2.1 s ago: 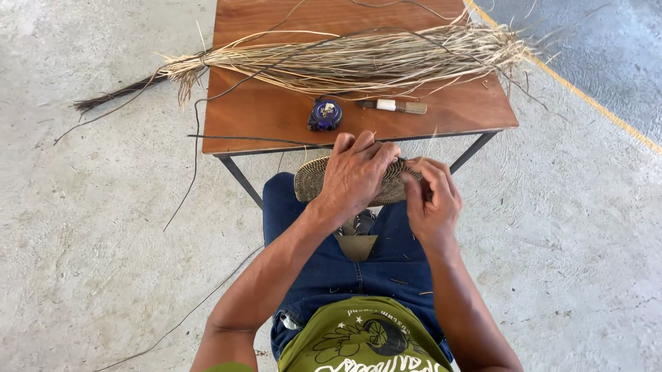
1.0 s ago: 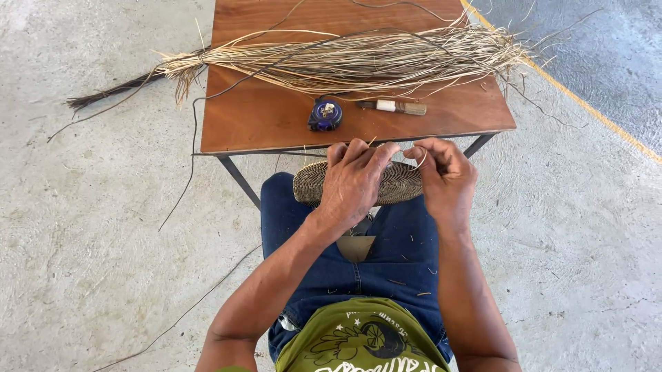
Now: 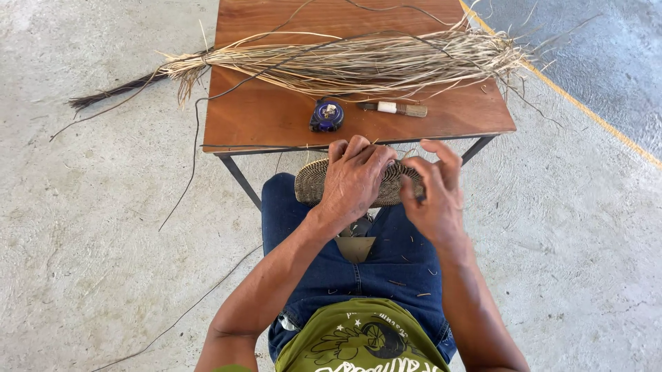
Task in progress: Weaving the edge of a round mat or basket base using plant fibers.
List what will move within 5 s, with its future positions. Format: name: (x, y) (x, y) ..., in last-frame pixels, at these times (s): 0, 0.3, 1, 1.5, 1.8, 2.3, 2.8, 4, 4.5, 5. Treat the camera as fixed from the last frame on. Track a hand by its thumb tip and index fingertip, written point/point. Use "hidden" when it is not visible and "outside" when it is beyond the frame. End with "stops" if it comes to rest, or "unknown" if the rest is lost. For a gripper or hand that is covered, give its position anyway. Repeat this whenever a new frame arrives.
pale weaving fiber strand: (405, 160) (399, 167) (426, 154) (414, 152) (413, 152) (415, 162) (412, 164) (391, 191) (402, 203) (396, 202)
dark rim reed: (267, 147) (265, 146) (262, 138) (262, 154) (263, 155) (264, 159) (264, 160) (266, 153) (256, 169) (255, 139)
left hand: (390, 164)/(392, 157) (395, 164)/(390, 159) (398, 166)/(393, 159) (401, 173)/(391, 168) (398, 174)/(393, 166) (388, 173)/(393, 159) (391, 175)/(393, 161) (392, 173)/(392, 164) (379, 187)/(379, 174) (356, 163)/(348, 162)
right hand: (407, 174)/(411, 156) (403, 174)/(406, 169) (411, 158)/(418, 158) (422, 146)/(428, 137) (407, 153)/(407, 142) (413, 156)/(416, 149) (410, 158)/(413, 151) (393, 212)/(390, 211) (403, 189)/(401, 176) (407, 189)/(397, 178)

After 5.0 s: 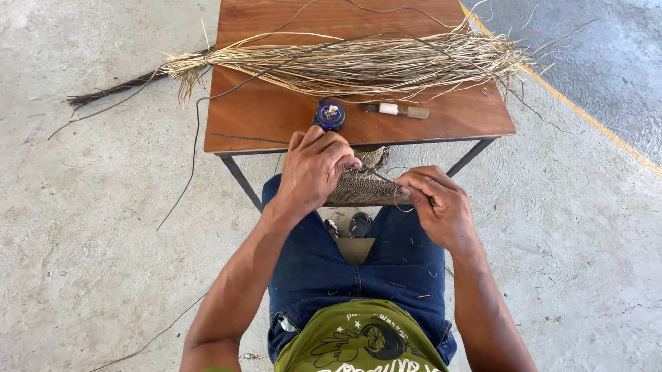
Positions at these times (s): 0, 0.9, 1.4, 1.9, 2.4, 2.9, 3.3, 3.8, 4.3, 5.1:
pale weaving fiber strand: (399, 203) (410, 195) (416, 162) (434, 159) (429, 170) (424, 176) (426, 176) (424, 180) (420, 184) (415, 184)
dark rim reed: (259, 138) (266, 154) (274, 153) (284, 159) (281, 169) (281, 168) (280, 169) (281, 169) (279, 177) (278, 178)
left hand: (359, 163)/(351, 162) (386, 179)/(386, 170) (397, 174)/(399, 166) (406, 179)/(414, 171) (399, 178)/(403, 167) (397, 182)/(404, 171) (399, 185)/(404, 174) (399, 186)/(404, 175) (400, 190)/(403, 180) (399, 190)/(400, 182)
right hand: (410, 189)/(400, 179) (401, 186)/(408, 164) (427, 161)/(431, 163) (440, 154)/(442, 144) (428, 164)/(430, 157) (420, 173)/(419, 169) (422, 173)/(423, 171) (421, 176)/(418, 175) (416, 181)/(411, 179) (412, 183)/(407, 182)

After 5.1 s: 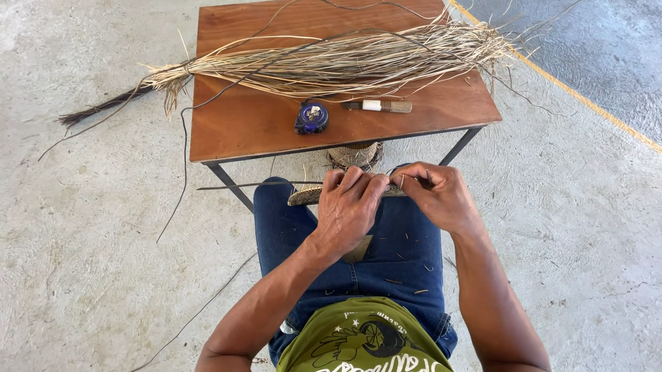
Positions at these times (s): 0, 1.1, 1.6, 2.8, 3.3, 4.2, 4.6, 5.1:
pale weaving fiber strand: (401, 181) (390, 177) (399, 167) (399, 171) (400, 174) (394, 172) (394, 175) (392, 168)
dark rim reed: (263, 184) (258, 169) (260, 174) (261, 176) (262, 176) (263, 175) (263, 179) (259, 160)
left hand: (385, 188)/(385, 180) (386, 172)/(381, 168) (388, 178)/(383, 172) (373, 179)/(386, 162) (375, 181)/(388, 163) (382, 183)/(387, 172) (380, 184)/(385, 174) (380, 168)/(382, 160)
right hand: (399, 180)/(394, 180) (391, 187)/(397, 180) (406, 160)/(413, 159) (402, 170)/(397, 163) (401, 172)/(395, 165) (401, 172)/(396, 171) (397, 172)/(394, 172) (392, 175)/(400, 167)

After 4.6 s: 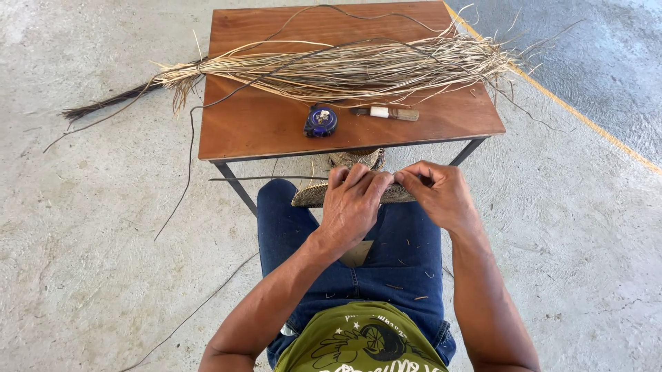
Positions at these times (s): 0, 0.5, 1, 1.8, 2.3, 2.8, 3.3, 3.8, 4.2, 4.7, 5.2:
pale weaving fiber strand: (397, 179) (396, 171) (391, 182) (400, 168) (392, 185) (409, 176) (407, 166) (405, 163) (404, 163) (404, 164) (407, 152)
dark rim reed: (269, 178) (265, 159) (264, 160) (266, 175) (251, 197) (267, 160) (273, 153) (279, 143) (275, 113) (282, 148) (280, 144)
left hand: (384, 187)/(390, 177) (385, 171)/(386, 163) (386, 172)/(384, 165) (386, 183)/(385, 173) (376, 200)/(357, 199) (390, 176)/(389, 169) (394, 174)/(396, 165) (405, 167)/(393, 158) (396, 165)/(398, 152) (399, 176)/(396, 166) (397, 167)/(398, 160)
right hand: (400, 176)/(398, 176) (396, 178)/(404, 171) (393, 194)/(403, 186) (406, 176)/(407, 171) (397, 191)/(399, 185) (413, 180)/(414, 175) (413, 167)/(417, 163) (416, 164)/(411, 160) (406, 170)/(411, 164) (407, 166)/(410, 164) (443, 167)/(442, 167)

